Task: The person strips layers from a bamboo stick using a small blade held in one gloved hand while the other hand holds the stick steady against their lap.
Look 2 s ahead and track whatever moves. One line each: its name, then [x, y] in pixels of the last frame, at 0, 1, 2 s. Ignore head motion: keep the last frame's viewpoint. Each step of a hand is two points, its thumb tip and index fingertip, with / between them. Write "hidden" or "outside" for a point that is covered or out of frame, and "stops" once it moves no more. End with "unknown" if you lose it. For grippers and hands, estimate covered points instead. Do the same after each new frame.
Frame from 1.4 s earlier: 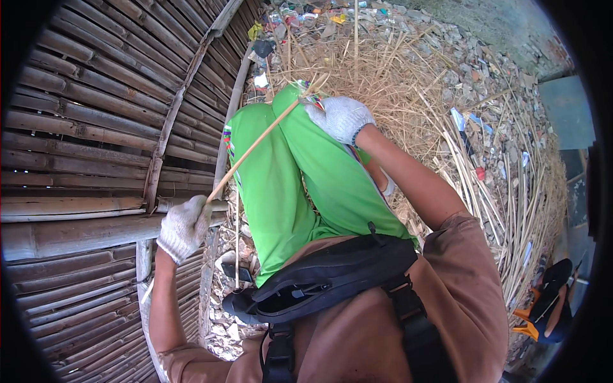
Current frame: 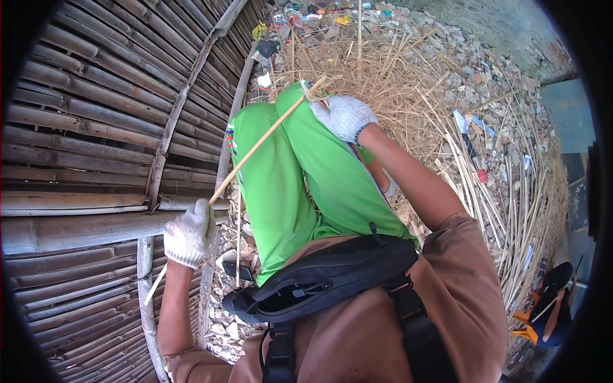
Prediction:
long thin bamboo stick: [233, 173] [286, 97] [304, 117]
small red-handled knife: [321, 101] outside [322, 60]
left hand: [209, 215]/[203, 211] [281, 113]/[297, 114] [300, 126]/[313, 131]
right hand: [310, 106]/[325, 115] [290, 0]/[317, 24] [303, 65]/[325, 78]

